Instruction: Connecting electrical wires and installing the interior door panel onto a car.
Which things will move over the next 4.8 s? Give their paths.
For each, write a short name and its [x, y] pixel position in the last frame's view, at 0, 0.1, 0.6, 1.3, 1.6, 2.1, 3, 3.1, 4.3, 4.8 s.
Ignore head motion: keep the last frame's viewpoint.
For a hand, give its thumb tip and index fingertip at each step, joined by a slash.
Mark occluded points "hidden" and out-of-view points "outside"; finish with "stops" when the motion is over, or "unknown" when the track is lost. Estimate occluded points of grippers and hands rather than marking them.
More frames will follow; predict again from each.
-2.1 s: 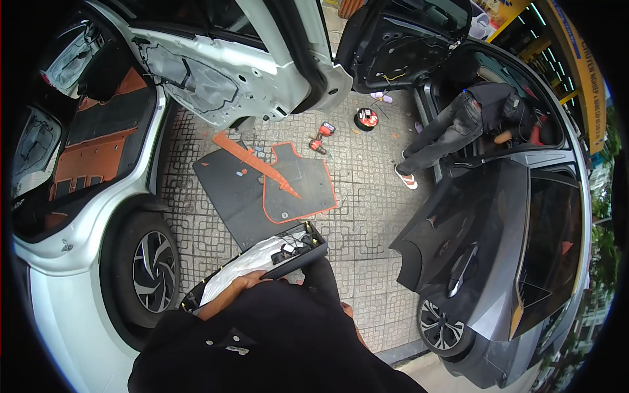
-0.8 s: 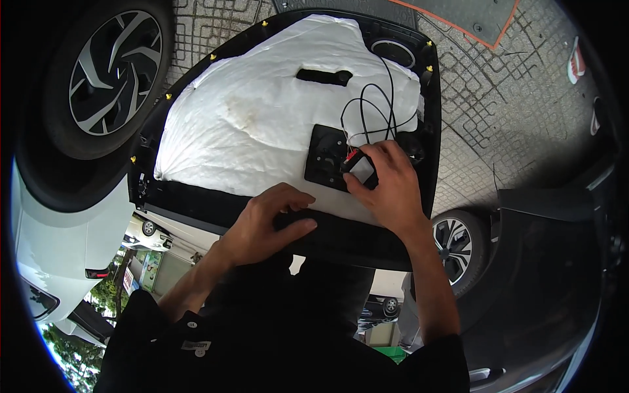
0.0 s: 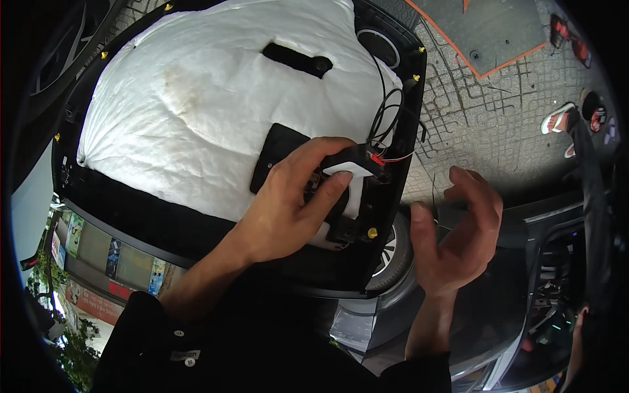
black door panel with white insulation: [241, 133] [244, 130] [252, 127] [251, 122] [248, 125] [246, 122] [304, 127] [311, 132] [301, 124] [304, 127]
small black control module with wires: [351, 164] [355, 161] [371, 151] [363, 136] [359, 136] [347, 138] [347, 183] [350, 188] [354, 175] [350, 177]
left hand: [344, 182]/[349, 148] [346, 178]/[348, 147] [365, 183]/[377, 148] [371, 181]/[377, 151] [368, 180]/[373, 147] [359, 184]/[367, 147] [318, 180]/[325, 154] [321, 184]/[326, 157] [329, 188]/[337, 159] [329, 190]/[338, 167]
right hand: [408, 200]/[444, 171] [409, 187]/[420, 149] [409, 182]/[401, 162] [411, 172]/[403, 146] [412, 173]/[403, 151] [392, 174]/[384, 147] [343, 184]/[351, 168] [344, 185]/[353, 170] [351, 189]/[363, 167] [354, 184]/[372, 171]

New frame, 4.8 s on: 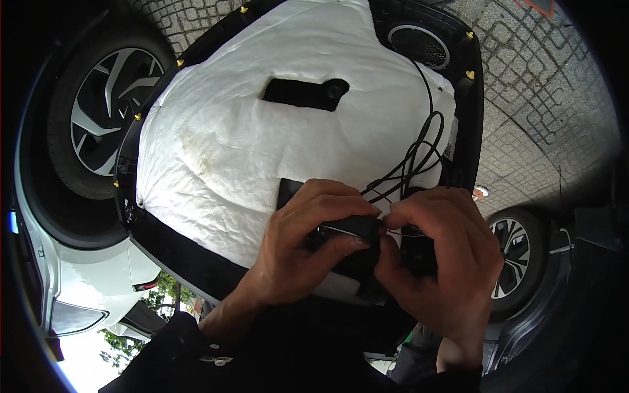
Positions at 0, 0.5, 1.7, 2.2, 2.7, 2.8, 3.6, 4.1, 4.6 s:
black door panel with white insulation: [300, 162] [300, 161] [288, 167] [296, 209] [284, 294] [265, 321] [267, 368] [274, 373] [295, 375]
small black control module with wires: [354, 229] [361, 240] [352, 204] [311, 130] [303, 318] [288, 383] outside [330, 384] outside
left hand: [362, 246]/[368, 210] [361, 247]/[368, 214] [355, 232]/[356, 198] [294, 155]/[310, 152] [306, 184]/[330, 146] [309, 234]/[338, 200] [362, 307]/[354, 289] [366, 311]/[374, 299] [370, 310]/[377, 301]
right hand: [394, 235]/[404, 211] [393, 234]/[400, 218] [376, 273]/[403, 241] [287, 321]/[289, 309] [263, 333]/[264, 338] [260, 347]/[261, 351] [256, 360]/[271, 360] [252, 364]/[266, 365] [267, 364]/[279, 365]

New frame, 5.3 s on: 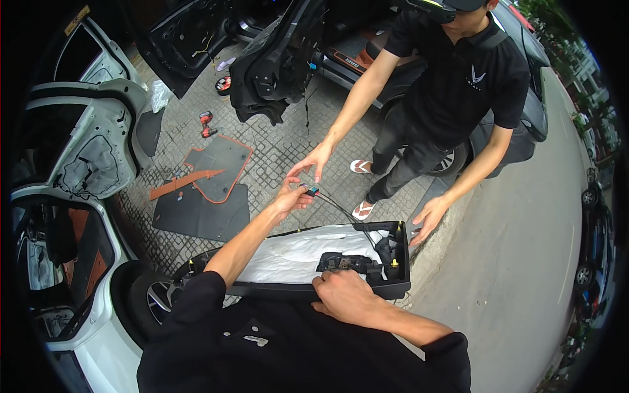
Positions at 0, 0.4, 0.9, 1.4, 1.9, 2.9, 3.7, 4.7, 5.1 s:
black door panel with white insulation: [300, 259] [311, 245] [326, 235] [336, 246] [344, 235] [345, 223] [345, 223] [342, 219] [338, 220]
small black control module with wires: [309, 190] [472, 224] stops
left hand: [306, 186]/[300, 181] [353, 201]/[345, 196] [322, 244]/[318, 240] [297, 276]/[291, 253] [309, 267]/[298, 246] [325, 261]/[312, 240] stops
right hand: [319, 304]/[326, 290] [325, 288]/[340, 272] [333, 286]/[351, 277] [340, 295]/[357, 286] [352, 284]/[367, 275] [369, 270]/[383, 261] [374, 268]/[386, 260] stops

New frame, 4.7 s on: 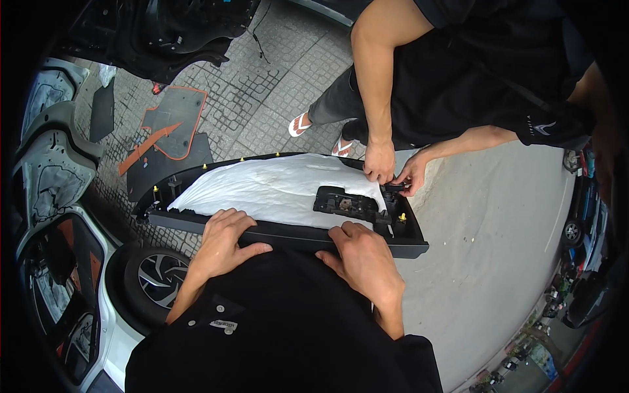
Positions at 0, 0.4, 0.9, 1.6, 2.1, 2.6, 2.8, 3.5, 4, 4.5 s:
black door panel with white insulation: [285, 198] [281, 199] [272, 202] [268, 205] [265, 208] [256, 208] [255, 205] [259, 207] [253, 208] [254, 210]
left hand: [270, 252]/[250, 229] [274, 250]/[255, 227] [278, 249]/[261, 225] [275, 251]/[259, 227] [276, 249]/[260, 225] [287, 246]/[269, 222] [285, 245]/[267, 221] [280, 247]/[266, 222] [273, 247]/[259, 222] [274, 249]/[260, 223]
right hand: [324, 255]/[339, 243] [328, 255]/[343, 242] [329, 256]/[344, 239] [328, 257]/[343, 242] [328, 255]/[342, 239] [337, 248]/[352, 228] [336, 245]/[350, 225] [331, 251]/[347, 230] [326, 252]/[341, 234] [326, 255]/[343, 239]

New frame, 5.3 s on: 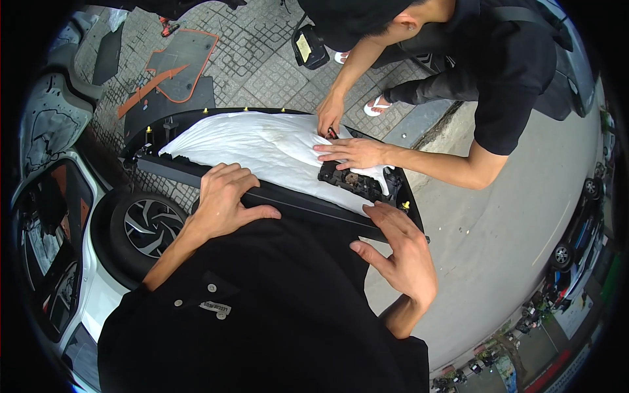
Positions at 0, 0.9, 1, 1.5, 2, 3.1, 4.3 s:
black door panel with white insulation: [280, 165] [301, 145] [297, 145] [285, 147] [283, 144] [280, 86] [313, 54]
left hand: [277, 220]/[251, 190] [284, 207]/[254, 184] [286, 207]/[255, 185] [291, 205]/[260, 183] [298, 194]/[266, 173] [282, 135]/[254, 123] [294, 99]/[267, 106]
right hand: [363, 235]/[376, 209] [398, 156]/[388, 144] [395, 159]/[385, 145] [389, 158]/[382, 146] [423, 130]/[416, 124] [428, 99]/[415, 92] [420, 59]/[401, 57]

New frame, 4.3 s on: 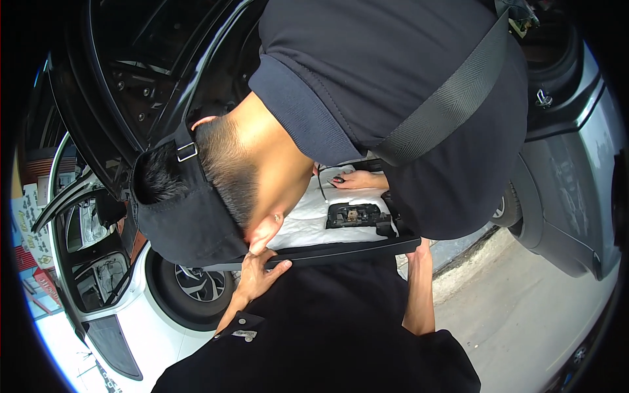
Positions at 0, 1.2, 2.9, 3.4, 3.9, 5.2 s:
black door panel with white insulation: [314, 221] [314, 221] [311, 223] [312, 224] [312, 224] [307, 235]
right hand: [421, 213]/[406, 206] [412, 206]/[406, 201] stops

